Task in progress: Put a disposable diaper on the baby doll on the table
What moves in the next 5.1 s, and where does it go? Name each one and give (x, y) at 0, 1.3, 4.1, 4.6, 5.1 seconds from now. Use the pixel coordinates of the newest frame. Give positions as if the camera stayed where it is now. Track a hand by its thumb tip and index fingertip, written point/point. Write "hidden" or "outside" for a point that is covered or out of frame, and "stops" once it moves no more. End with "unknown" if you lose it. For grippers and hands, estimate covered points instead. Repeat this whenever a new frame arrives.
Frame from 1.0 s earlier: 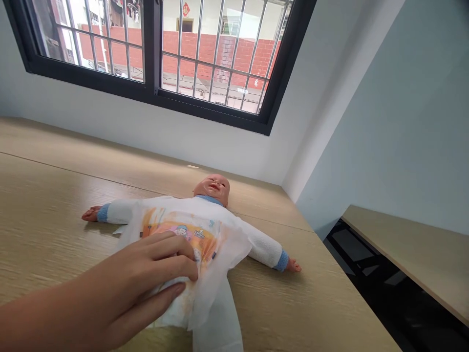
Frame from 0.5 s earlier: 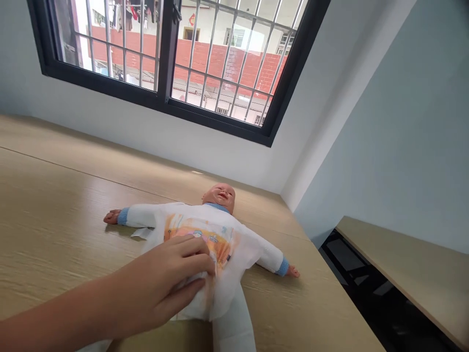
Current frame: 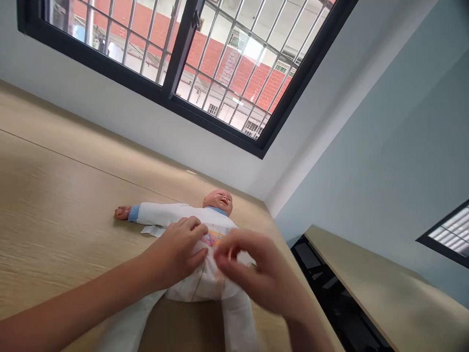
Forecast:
left hand: (202, 248)/(206, 243) (192, 260)/(197, 250) (225, 247)/(216, 253) stops
right hand: (217, 250)/(213, 254) (239, 300)/(222, 255) (230, 256)/(233, 264) (230, 240)/(222, 248) (226, 252)/(223, 262)

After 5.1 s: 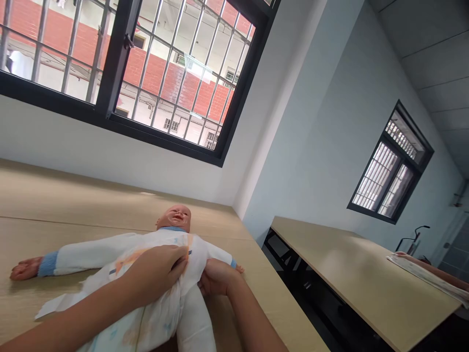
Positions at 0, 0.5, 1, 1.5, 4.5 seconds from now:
white printed disposable diaper: (152, 288) (152, 289) (146, 291) (139, 293) (144, 282)
right hand: (187, 265)/(184, 276) (199, 295)/(192, 289) unknown

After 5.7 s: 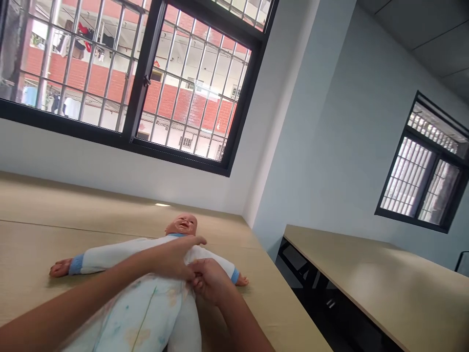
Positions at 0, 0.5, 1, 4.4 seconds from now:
left hand: (187, 268)/(200, 247) (166, 281)/(178, 249) (148, 254)/(156, 247) (103, 265)/(116, 258)
right hand: (190, 271)/(190, 269) (177, 271)/(177, 274) (174, 271)/(174, 287) unknown

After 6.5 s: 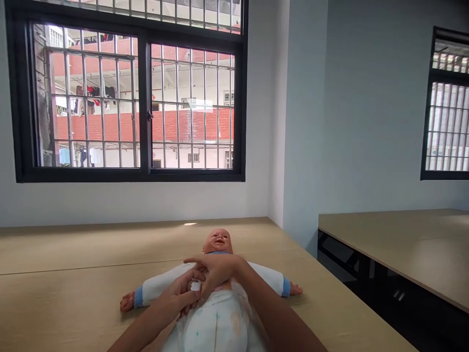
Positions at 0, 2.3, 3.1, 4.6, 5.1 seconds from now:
right hand: (204, 308)/(184, 265) (253, 316)/(254, 301) (246, 307)/(244, 298) (247, 300)/(237, 295) (242, 299)/(237, 293)

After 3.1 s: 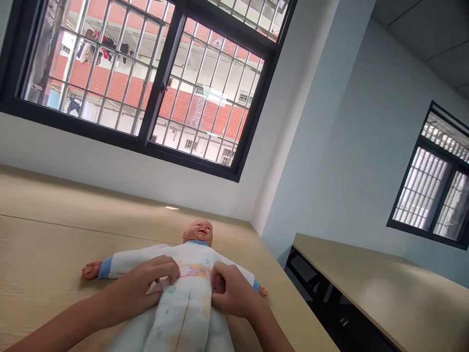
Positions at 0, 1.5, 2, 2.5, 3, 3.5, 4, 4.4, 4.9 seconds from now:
left hand: (164, 285)/(167, 290) (165, 276)/(168, 277) (162, 276)/(162, 283) unknown
right hand: (215, 299)/(216, 289) (218, 293)/(209, 285) (212, 291)/(209, 283) (218, 274)/(215, 277) (207, 292)/(216, 296) (208, 273)/(209, 276) (204, 280)/(201, 276) (205, 272)/(210, 275) (205, 272)/(210, 276)

